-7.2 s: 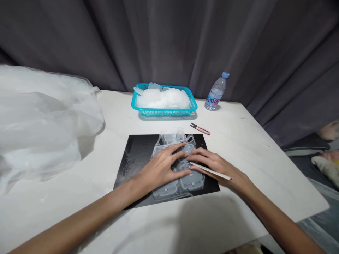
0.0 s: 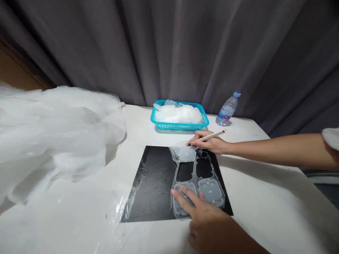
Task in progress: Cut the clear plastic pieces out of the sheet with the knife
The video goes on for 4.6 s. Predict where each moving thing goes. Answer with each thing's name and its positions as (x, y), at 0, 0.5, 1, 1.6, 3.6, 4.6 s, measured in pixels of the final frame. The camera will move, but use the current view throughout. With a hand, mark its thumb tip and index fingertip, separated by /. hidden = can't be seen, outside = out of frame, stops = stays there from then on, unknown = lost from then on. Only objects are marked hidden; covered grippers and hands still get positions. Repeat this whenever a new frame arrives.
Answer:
white craft knife: (207, 138) (210, 128) (228, 152) (212, 143) (222, 143) (219, 134)
clear molded plastic sheet: (195, 180) (196, 177) (192, 175) (194, 170) (197, 168) (200, 163)
bunch of clear plastic pieces: hidden hidden (188, 161) (193, 173) (199, 172) (192, 170)
left hand: (197, 193)/(182, 190) (197, 192)/(183, 188) (196, 159)/(196, 168) (194, 167)/(193, 165) (205, 166)/(198, 165) (193, 172)/(186, 169)
right hand: (191, 142)/(198, 143) (195, 131)/(201, 134) (207, 163)/(214, 163) (205, 150)/(210, 151) (208, 151)/(212, 153) (206, 139)/(212, 141)

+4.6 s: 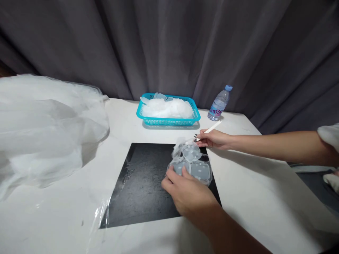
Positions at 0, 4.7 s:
white craft knife: (209, 131) (234, 163)
bunch of clear plastic pieces: (181, 169) (191, 170)
left hand: (182, 171)/(174, 167) (186, 165)/(192, 167)
right hand: (195, 136)/(203, 137) (213, 174)/(219, 176)

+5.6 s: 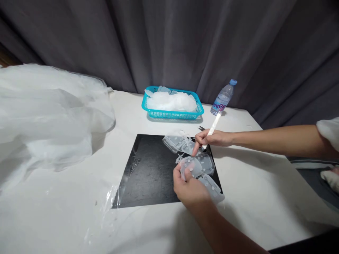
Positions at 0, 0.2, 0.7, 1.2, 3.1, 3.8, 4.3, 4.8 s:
white craft knife: (212, 129) (208, 130) (195, 130) (195, 133) (279, 186) (265, 164) (243, 129) (243, 131)
bunch of clear plastic pieces: (191, 169) (191, 166) (191, 164) (189, 161) hidden hidden (220, 161) (221, 163)
left hand: (185, 172)/(184, 164) (187, 167)/(186, 162) (185, 167)/(187, 162) (185, 161)/(186, 164) unknown
right hand: (201, 146)/(208, 143) (194, 142)/(202, 142) (185, 146)/(193, 145) (185, 149)/(193, 145) (175, 180)/(183, 174) (250, 172)/(255, 174) (228, 140)/(236, 141) (228, 140)/(236, 142)

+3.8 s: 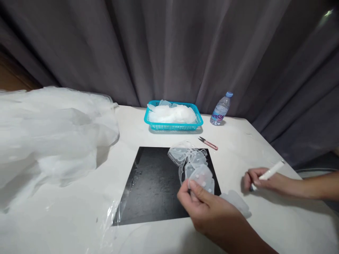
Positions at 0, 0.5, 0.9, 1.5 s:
white craft knife: (268, 174) (240, 140) stops
right hand: (254, 184)/(258, 186) (226, 151)/(235, 152) stops

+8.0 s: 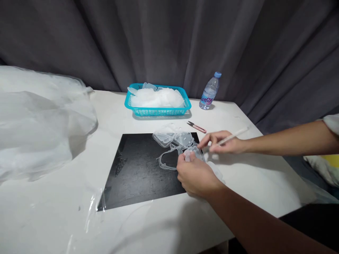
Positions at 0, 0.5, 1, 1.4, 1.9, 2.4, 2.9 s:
white craft knife: hidden (197, 127) (198, 126) (207, 131) (212, 121) (200, 127) (201, 123)
bunch of clear plastic pieces: (193, 155) (193, 152) (193, 149) (173, 169) (176, 161) (177, 159) (179, 156)

